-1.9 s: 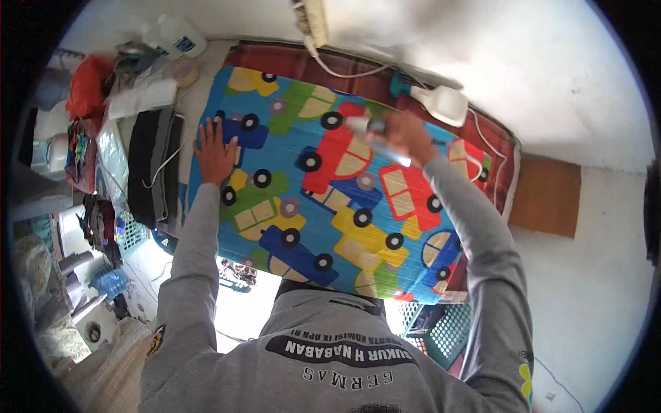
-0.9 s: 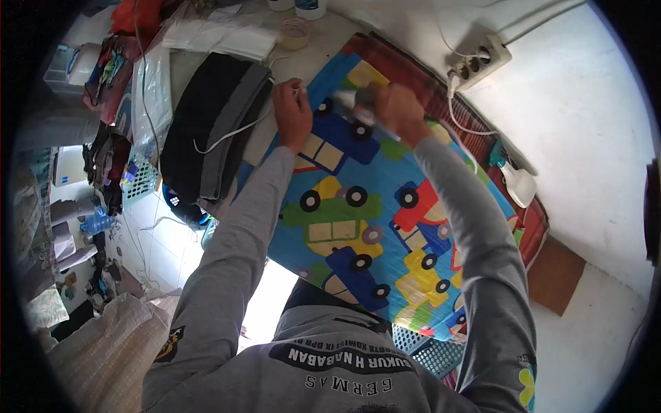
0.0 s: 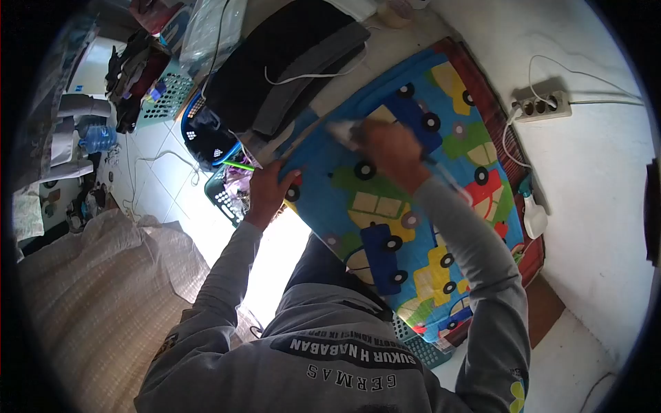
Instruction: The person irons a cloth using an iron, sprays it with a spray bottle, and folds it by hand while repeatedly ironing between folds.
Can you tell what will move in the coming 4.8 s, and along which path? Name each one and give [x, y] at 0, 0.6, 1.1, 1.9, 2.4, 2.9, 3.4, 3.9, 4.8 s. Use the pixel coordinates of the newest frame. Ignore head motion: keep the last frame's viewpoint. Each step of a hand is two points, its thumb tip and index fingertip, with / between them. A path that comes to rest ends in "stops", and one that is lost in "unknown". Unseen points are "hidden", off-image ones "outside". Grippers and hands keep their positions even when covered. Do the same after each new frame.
clothes iron: [367, 145] [332, 194] [440, 317] [412, 311] [466, 294] [504, 275] [469, 306] [451, 323] [431, 338]
left hand: [295, 170]/[283, 164] [278, 173]/[273, 174] [281, 167]/[274, 168] [386, 193]/[385, 167] [433, 250]/[447, 228] [441, 260]/[458, 238] [441, 259]/[459, 241] [408, 284]/[416, 268] [336, 214]/[325, 194]
right hand: [365, 138]/[372, 132] [327, 209]/[331, 187] [432, 332]/[436, 322] [412, 321]/[416, 317] [475, 294]/[480, 289] [511, 277]/[514, 275] [470, 314]/[473, 306] [447, 333]/[454, 327] [425, 353]/[427, 349]

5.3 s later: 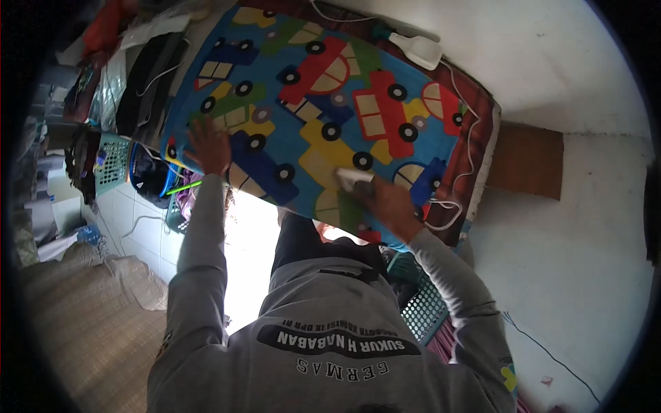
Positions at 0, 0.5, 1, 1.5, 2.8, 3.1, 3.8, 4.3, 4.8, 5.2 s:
blue car-print cloth: [315, 119] [315, 119] [315, 119] [315, 119] [276, 159] [272, 163] [323, 108] [322, 99] [310, 92] [309, 93]
clothes iron: [364, 191] [434, 132] [468, 165] [478, 178] stops
right hand: [361, 193]/[375, 186] [438, 121]/[442, 121] [469, 153]/[477, 156] [422, 246]/[428, 245] [362, 322]/[369, 317] [440, 309]/[441, 294] [470, 119]/[473, 111] [431, 194]/[439, 198] [446, 217]/[441, 217] [427, 201]/[425, 202]

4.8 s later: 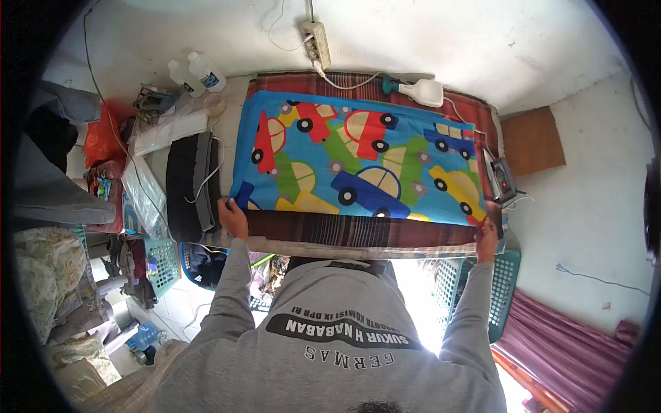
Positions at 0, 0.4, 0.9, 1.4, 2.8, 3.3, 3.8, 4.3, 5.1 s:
blue car-print cloth: [356, 160] [354, 161] [375, 151] [368, 116] [367, 154] [360, 173] [363, 166] [371, 169] [361, 182]
left hand: [232, 197]/[229, 199] [242, 193]/[240, 200] [147, 133]/[148, 133] [142, 94]/[144, 98] [198, 184]/[197, 185] [228, 216]/[219, 213] [335, 152]/[329, 128] [260, 122]/[258, 111] [243, 120]/[244, 111]
right hand: [490, 219]/[486, 220] [472, 213]/[471, 214] [583, 168]/[584, 165] [565, 119]/[565, 116] [513, 199]/[510, 198] [476, 223]/[478, 219] [388, 156]/[390, 135] [461, 132]/[462, 125] [472, 135]/[475, 131]

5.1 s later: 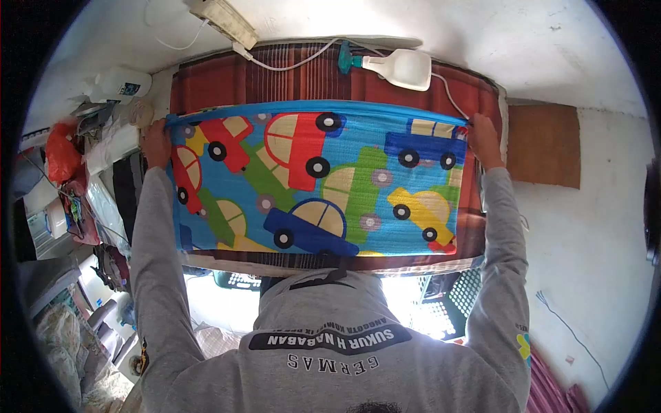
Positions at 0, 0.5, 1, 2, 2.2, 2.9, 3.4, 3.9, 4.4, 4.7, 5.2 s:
blue car-print cloth: [315, 181] [309, 164] stops
white spray bottle with teal nozzle: [399, 68] [399, 68] [399, 68] [249, 149] [228, 175] [370, 270] [408, 252] [268, 213] [439, 201] [374, 166] [253, 102]
left hand: [167, 130]/[166, 118] [205, 184]/[184, 170] [192, 224]/[177, 214] [181, 240]/[180, 243] [176, 251]/[178, 251] [182, 231]/[183, 234] [179, 233]/[183, 238] [180, 237]/[184, 239] [179, 234]/[183, 236] [201, 235]/[182, 236] [223, 226]/[199, 219]
right hand: [468, 128]/[473, 123] [432, 154]/[447, 134] [429, 216]/[449, 197] [181, 130]/[200, 125] [167, 165]/[186, 167] [325, 251]/[336, 251] [416, 220]/[411, 227] [215, 190]/[227, 195] [470, 175]/[456, 182] [358, 121]/[358, 141] [190, 95]/[211, 89]

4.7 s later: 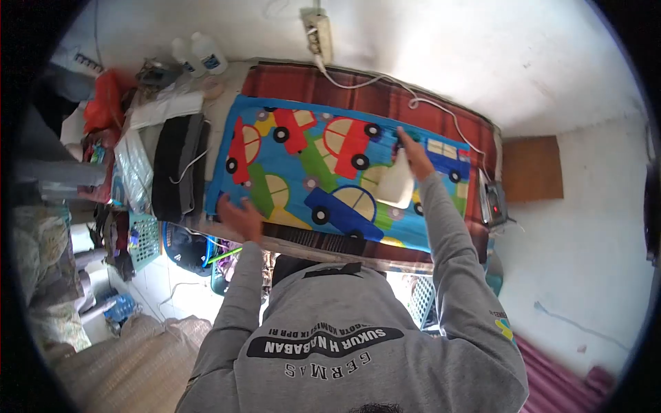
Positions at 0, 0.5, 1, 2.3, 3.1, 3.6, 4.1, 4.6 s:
clothes iron: [493, 200] [493, 200] [493, 200] [425, 165] [437, 247] [451, 203] [428, 245] [361, 238]
white spray bottle with teal nozzle: [398, 178] [319, 103] [319, 84] stops
left hand: [244, 197]/[225, 193] [268, 194]/[249, 181] [268, 195]/[252, 182] unknown
right hand: [399, 128]/[395, 145] [297, 72]/[304, 79] [431, 121]/[449, 114] [420, 165]/[424, 152] [438, 254]/[440, 244] [451, 193]/[461, 186] [426, 253]/[428, 239] [359, 240]/[362, 225]

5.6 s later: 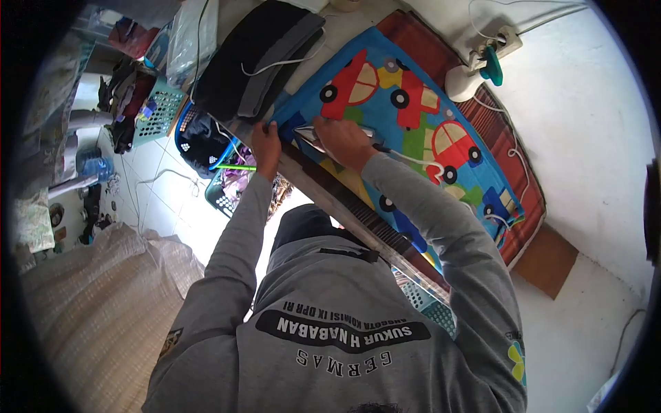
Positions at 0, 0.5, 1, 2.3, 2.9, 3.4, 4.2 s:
clothes iron: [330, 139] [391, 65] [391, 50] [487, 193] [512, 200] [504, 243] [520, 255]
left hand: [274, 122]/[269, 127] [274, 121]/[270, 126] [275, 121]/[271, 126] [367, 146]/[358, 121] [367, 145]/[361, 120] [364, 144]/[360, 120] [445, 265]/[462, 249]
right hand: [321, 139]/[326, 127] [381, 53]/[394, 46] [382, 41]/[394, 34] [485, 183]/[495, 185] [510, 195]/[518, 190] [505, 243]/[512, 240] [469, 275]/[469, 273]

